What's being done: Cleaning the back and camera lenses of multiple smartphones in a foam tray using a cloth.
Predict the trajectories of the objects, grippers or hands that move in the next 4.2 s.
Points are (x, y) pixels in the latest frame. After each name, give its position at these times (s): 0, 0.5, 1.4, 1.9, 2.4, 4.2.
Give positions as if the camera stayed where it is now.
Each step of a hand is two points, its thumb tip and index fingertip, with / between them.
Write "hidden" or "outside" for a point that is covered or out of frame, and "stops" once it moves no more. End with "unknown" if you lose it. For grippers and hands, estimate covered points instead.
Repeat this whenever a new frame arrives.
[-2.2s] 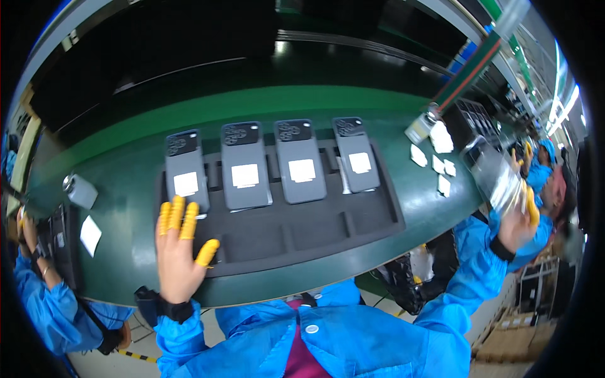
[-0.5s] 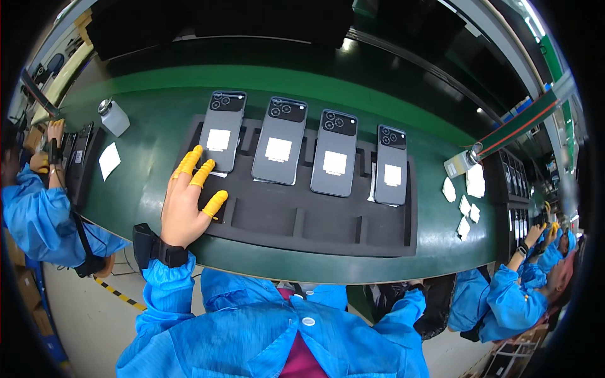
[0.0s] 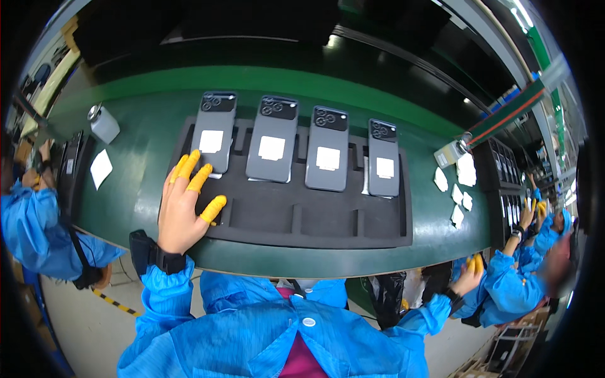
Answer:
folded white cleaning cloth: (441, 180) (431, 179) (421, 160) (456, 151) (460, 154) (394, 153)
left hand: (215, 201)/(207, 168) (265, 261)/(262, 224) (234, 166)/(233, 91) (316, 198)/(328, 174) (356, 260)/(377, 232) unknown
right hand: (471, 260)/(476, 255) (439, 188)/(441, 180) (451, 167)/(437, 154) (460, 159)/(461, 149) (463, 161)/(462, 153) (404, 158)/(402, 143)

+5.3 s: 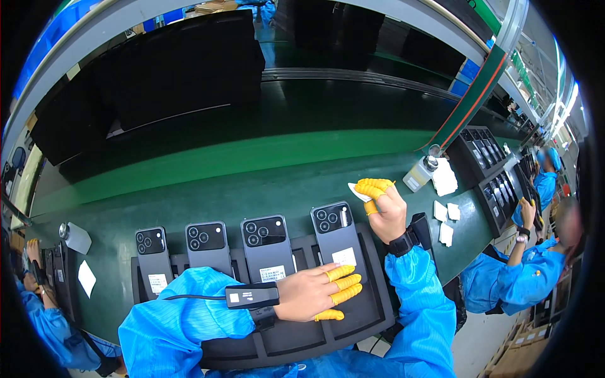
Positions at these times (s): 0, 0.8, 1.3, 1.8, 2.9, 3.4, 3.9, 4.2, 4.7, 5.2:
folded white cleaning cloth: (359, 191) (359, 193) (351, 192) (351, 192) (352, 193) (355, 192) (332, 209) (329, 220) (340, 210) (317, 212)
right hand: (369, 200)/(362, 187) (370, 203)/(362, 189) (361, 199)/(357, 191) (361, 201)/(356, 191) (363, 202)/(358, 192) (366, 201)/(359, 188) (349, 218)/(336, 207) (349, 226)/(331, 219) (358, 217)/(344, 208) (330, 225)/(319, 212)

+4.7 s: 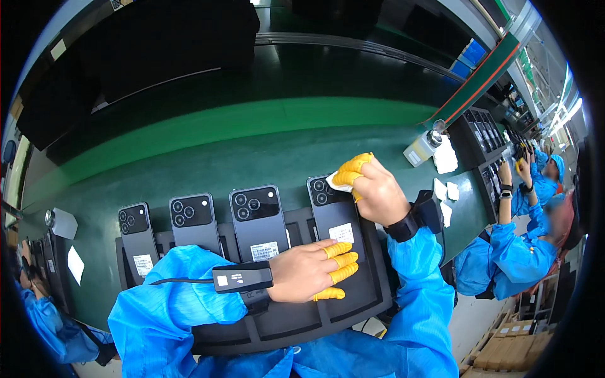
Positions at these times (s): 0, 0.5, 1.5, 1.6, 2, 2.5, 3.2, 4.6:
folded white cleaning cloth: (337, 182) (312, 184) (322, 198) (326, 194) (312, 198) (336, 181) (358, 203) (317, 199)
right hand: (356, 191)/(342, 180) (326, 198)/(315, 183) (343, 206)/(331, 201) (347, 200)/(333, 193) (329, 208)/(314, 196) (355, 186)/(342, 177) (379, 201)/(360, 197) (338, 220)/(324, 205)

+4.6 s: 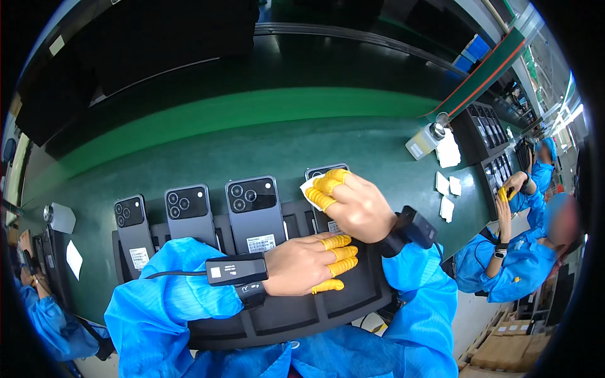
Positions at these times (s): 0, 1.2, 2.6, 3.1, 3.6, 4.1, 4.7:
folded white cleaning cloth: (313, 191) (329, 200) (328, 185) (331, 175) (336, 203) (350, 198) (326, 190)
right hand: (335, 213)/(320, 197) (349, 211)/(336, 199) (346, 205)/(335, 185) (351, 194)/(337, 173) (352, 220)/(341, 203) (361, 215)/(350, 202) (348, 200)/(337, 193)

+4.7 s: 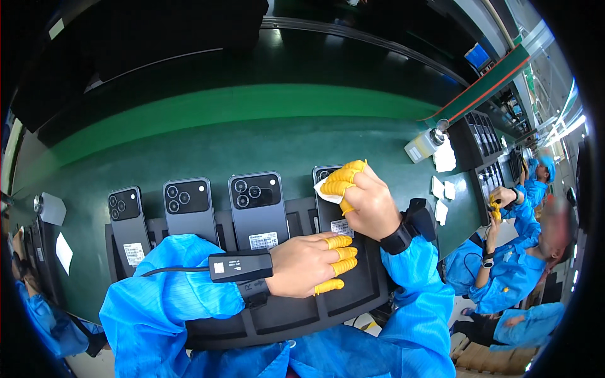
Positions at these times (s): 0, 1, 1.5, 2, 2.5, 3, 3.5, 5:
folded white cleaning cloth: (327, 190) (372, 172) (327, 187) (339, 207) (329, 202) (344, 188) (350, 177) (372, 165)
right hand: (347, 201)/(338, 194) (375, 183)/(371, 178) (344, 199)/(337, 189) (356, 216)/(344, 207) (352, 216)/(347, 213) (356, 205)/(344, 188) (364, 187)/(352, 176) (387, 181)/(378, 167)

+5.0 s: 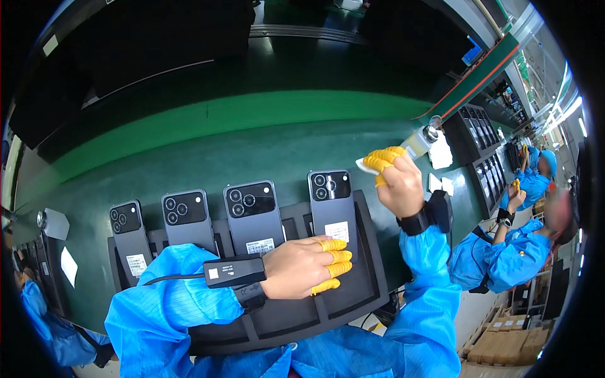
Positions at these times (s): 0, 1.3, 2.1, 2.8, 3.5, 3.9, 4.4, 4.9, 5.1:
folded white cleaning cloth: (367, 165) (347, 177) (366, 191) (341, 182) (332, 211) (374, 192) (334, 217) (364, 169) (328, 183)
right hand: (383, 180)/(373, 166) (360, 191)/(353, 183) (382, 203)/(369, 188) (359, 194)/(348, 179) (349, 224)/(340, 211) (391, 209)/(382, 196) (347, 233)/(340, 219) (377, 179)/(371, 173) (344, 191)/(334, 181)

